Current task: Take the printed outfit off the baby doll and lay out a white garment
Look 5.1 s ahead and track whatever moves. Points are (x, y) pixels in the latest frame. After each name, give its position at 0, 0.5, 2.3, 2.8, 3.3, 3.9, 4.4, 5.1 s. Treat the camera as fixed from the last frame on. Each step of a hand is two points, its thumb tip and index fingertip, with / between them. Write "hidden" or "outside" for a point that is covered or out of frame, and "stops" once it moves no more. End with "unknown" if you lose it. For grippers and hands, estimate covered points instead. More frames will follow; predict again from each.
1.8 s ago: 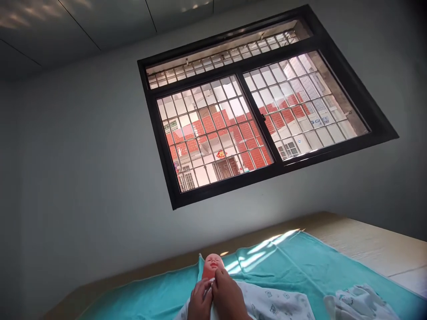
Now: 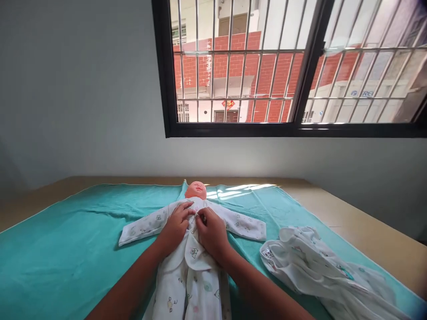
printed baby top: (193, 236) (197, 236) (199, 233) (199, 234) (197, 236) (190, 226) (186, 227) (189, 229)
left hand: (187, 220)/(198, 214) (193, 220)/(196, 218) (193, 215)/(195, 216) (194, 215)/(193, 220) (182, 219)/(189, 215) (177, 241)/(188, 231) (182, 248)/(190, 231) (179, 254)/(193, 253)

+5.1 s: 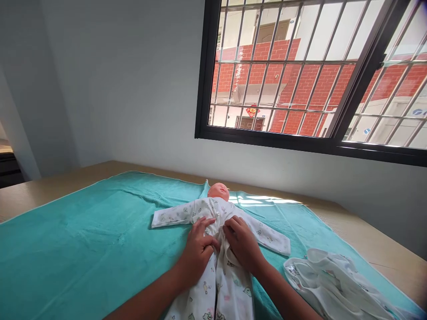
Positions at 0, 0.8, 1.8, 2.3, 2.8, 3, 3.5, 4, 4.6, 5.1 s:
baby doll: (216, 212) (216, 212) (216, 204) (221, 207) (226, 209) (229, 211) (224, 213) (227, 211) (225, 214) (218, 214)
printed baby top: (218, 227) (250, 242) (243, 222) (232, 218) (194, 219) (192, 222) (195, 226) (261, 242) (267, 248) (255, 244)
left hand: (206, 247)/(219, 250) (173, 216)/(173, 216) (194, 207)/(194, 202) (187, 205)/(191, 206) (178, 199)/(183, 203) (174, 197)/(178, 199) (178, 197)/(179, 198) (249, 226)/(248, 221) (251, 229)/(255, 220) unknown
right hand: (226, 228)/(227, 236) (280, 235)/(283, 245) (200, 208)/(200, 205) unknown

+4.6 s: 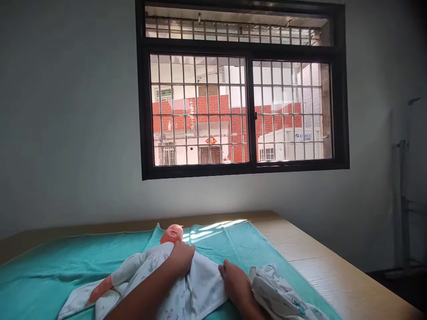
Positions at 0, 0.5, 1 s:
baby doll: (165, 258) (154, 261) (142, 265)
printed baby top: (204, 283) (193, 283) hidden

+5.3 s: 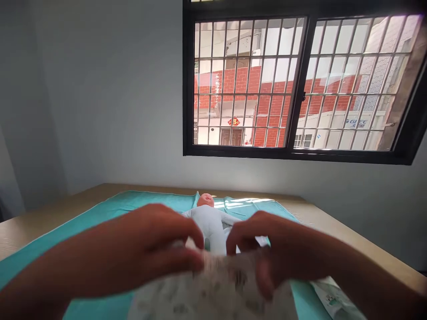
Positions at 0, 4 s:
printed baby pants: (213, 292) (150, 235)
right hand: (241, 291)/(233, 266) (173, 203)/(174, 201)

